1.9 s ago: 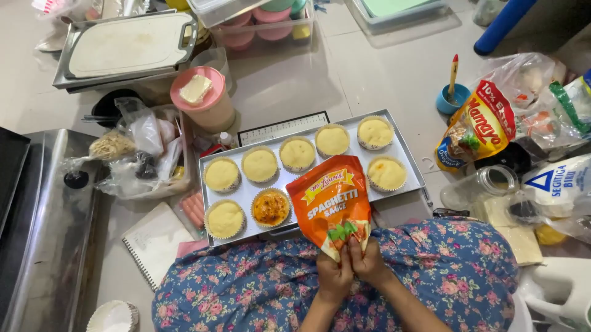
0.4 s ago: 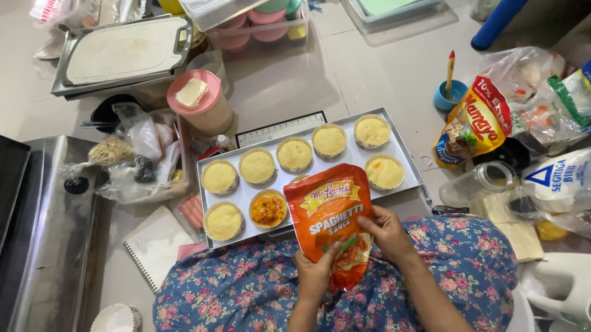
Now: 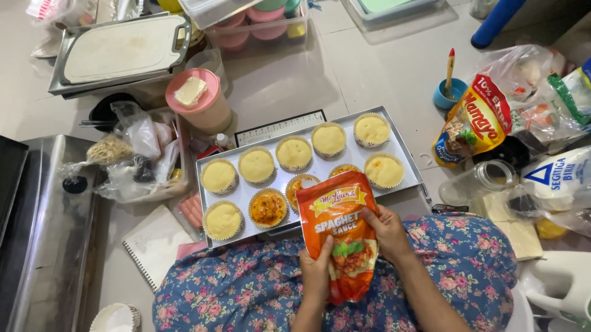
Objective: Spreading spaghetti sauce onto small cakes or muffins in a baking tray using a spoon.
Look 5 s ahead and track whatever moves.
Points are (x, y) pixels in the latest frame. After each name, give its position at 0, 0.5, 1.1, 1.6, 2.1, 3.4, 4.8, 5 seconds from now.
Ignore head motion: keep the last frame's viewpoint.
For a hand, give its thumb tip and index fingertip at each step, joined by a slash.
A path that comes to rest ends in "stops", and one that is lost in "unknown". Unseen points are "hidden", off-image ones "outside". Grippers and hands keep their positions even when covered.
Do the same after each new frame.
orange spaghetti sauce pouch: (341, 233) (346, 240) (358, 240) (390, 234) (392, 230) (390, 229) (339, 269) (337, 270)
white plastic spoon: hidden (318, 190) (318, 190) (318, 190) (318, 190) (318, 190) (326, 199) (327, 199)
left hand: (328, 238)/(332, 256) (337, 239)/(333, 252) (342, 225)/(340, 223) (359, 213)/(351, 201) (377, 194)/(373, 183) (388, 176)/(377, 177) (306, 228)/(309, 233) (304, 231)/(306, 235)
right hand: (364, 211)/(358, 213) (356, 224)/(354, 215) (364, 223)/(364, 211) (387, 208)/(389, 200) (388, 200)/(390, 190) (389, 183)/(389, 191) (340, 220)/(347, 225) (348, 215)/(349, 215)

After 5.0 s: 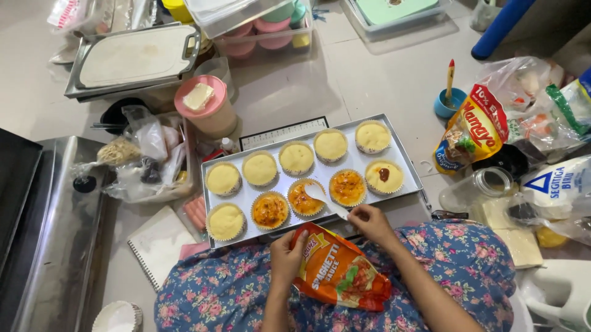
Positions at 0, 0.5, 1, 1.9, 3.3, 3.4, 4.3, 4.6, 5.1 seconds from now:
orange spaghetti sauce pouch: (338, 271) (342, 269) (350, 263) stops
white plastic spoon: (329, 203) (398, 178) (412, 176) (401, 185) (408, 172) (401, 172) (417, 183) (411, 180) (419, 187)
left hand: (306, 233)/(309, 238) (312, 230)/(314, 236) (322, 223)/(323, 226) (322, 222)/(322, 222) (323, 223)/(325, 227) (323, 224)/(324, 223) (322, 225)/(324, 228) stops
right hand: (349, 218)/(350, 219) (426, 181)/(424, 175) (432, 177)/(435, 174) (413, 187)/(414, 182) (417, 175)/(422, 173) (413, 173)/(416, 171) (437, 183)/(440, 176) (428, 181)/(428, 177) (439, 189)/(444, 182)

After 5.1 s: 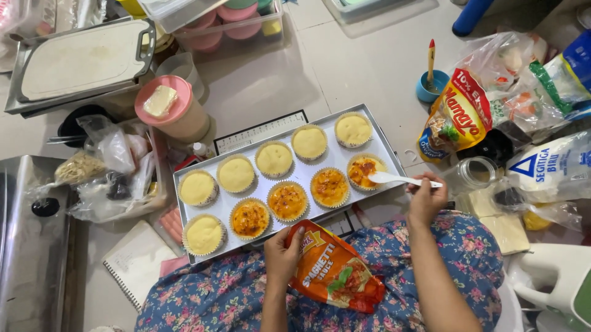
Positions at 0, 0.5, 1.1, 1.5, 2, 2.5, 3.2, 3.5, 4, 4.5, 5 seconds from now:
white plastic spoon: (403, 180) (394, 173) (394, 181) (392, 172) (398, 179) (386, 175) (397, 164) (411, 157) (410, 161) (417, 158) (405, 165)
right hand: (424, 180)/(428, 173) (413, 171)/(413, 171) (411, 180)/(410, 176) (410, 174)/(408, 171) (424, 177)/(411, 180) (417, 170)/(400, 177) (408, 148)/(407, 150) (430, 144)/(429, 144) (433, 156)/(432, 154) (433, 156)/(442, 150) (412, 165)/(415, 162)

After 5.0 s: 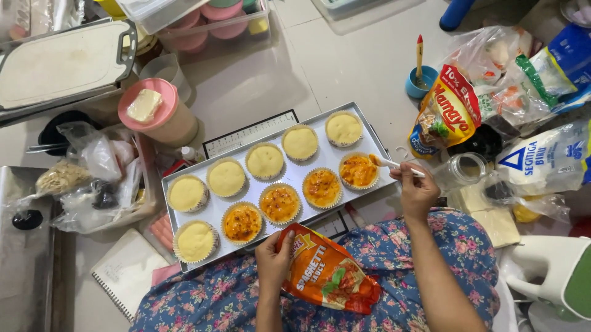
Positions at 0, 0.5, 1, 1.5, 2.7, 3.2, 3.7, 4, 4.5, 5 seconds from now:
orange spaghetti sauce pouch: (326, 273) (325, 273) (325, 275) (323, 278) (304, 292) stops
white plastic spoon: (394, 166) (370, 176) (381, 177) (398, 177) (351, 187) (334, 185) (352, 188) (349, 188) (352, 177) (345, 180)
left hand: (291, 233)/(295, 237) (290, 234)/(294, 239) (289, 236)/(294, 240) (286, 239)/(291, 244) (261, 265)/(266, 267) stops
right hand: (401, 167)/(405, 163) (369, 185)/(371, 180) (385, 182)/(383, 180) (418, 175)/(424, 166) (368, 185)/(368, 176) (347, 183)/(349, 176) (368, 182)/(371, 170) (364, 182)/(365, 175) (371, 171)/(371, 164) (349, 163)/(347, 158)

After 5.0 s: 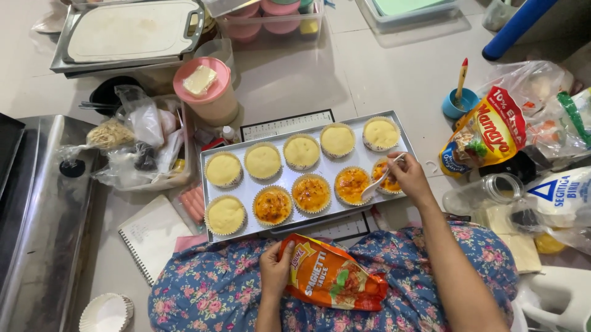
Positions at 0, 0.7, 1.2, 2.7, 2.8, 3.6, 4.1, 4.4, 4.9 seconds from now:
white plastic spoon: (382, 178) (376, 178) (383, 170) (363, 190) (356, 196) (350, 204) (370, 198) (366, 200) (385, 188)
right hand: (390, 162)/(388, 158) (388, 164)/(388, 164) (403, 166)/(404, 161) (358, 212)/(356, 200) (351, 218)/(348, 207) (351, 225)/(349, 215) (364, 215)/(364, 207) (365, 217)/(364, 208) (377, 205)/(377, 196)

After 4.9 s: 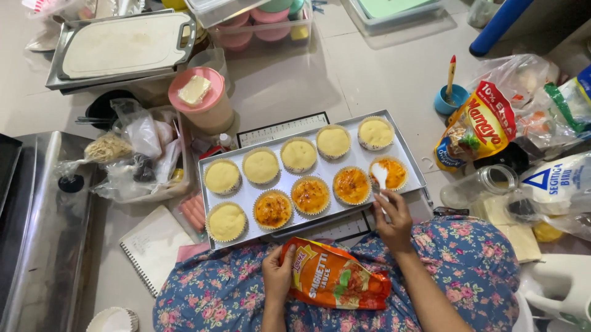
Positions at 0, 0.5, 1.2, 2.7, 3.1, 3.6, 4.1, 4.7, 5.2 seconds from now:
orange spaghetti sauce pouch: (333, 276) (333, 276) (335, 276) (325, 278) (326, 278) (324, 281) (319, 277) stops
white plastic spoon: (382, 186) (336, 206) (338, 200) (300, 204) (295, 212) (347, 215) (338, 216) stops
left hand: (293, 247)/(297, 254) (295, 246)/(298, 251) (296, 249)/(300, 251) (288, 249)/(292, 257) (290, 249)/(294, 252) (288, 256)/(289, 263) (278, 250)/(282, 253) stops
right hand: (376, 204)/(375, 195) (349, 214)/(348, 201) (358, 202)/(355, 193) (309, 212)/(307, 207) (313, 213)/(312, 214) (344, 231)/(337, 217) (335, 227)/(333, 211) (346, 220)/(338, 205) (339, 219)/(339, 205)

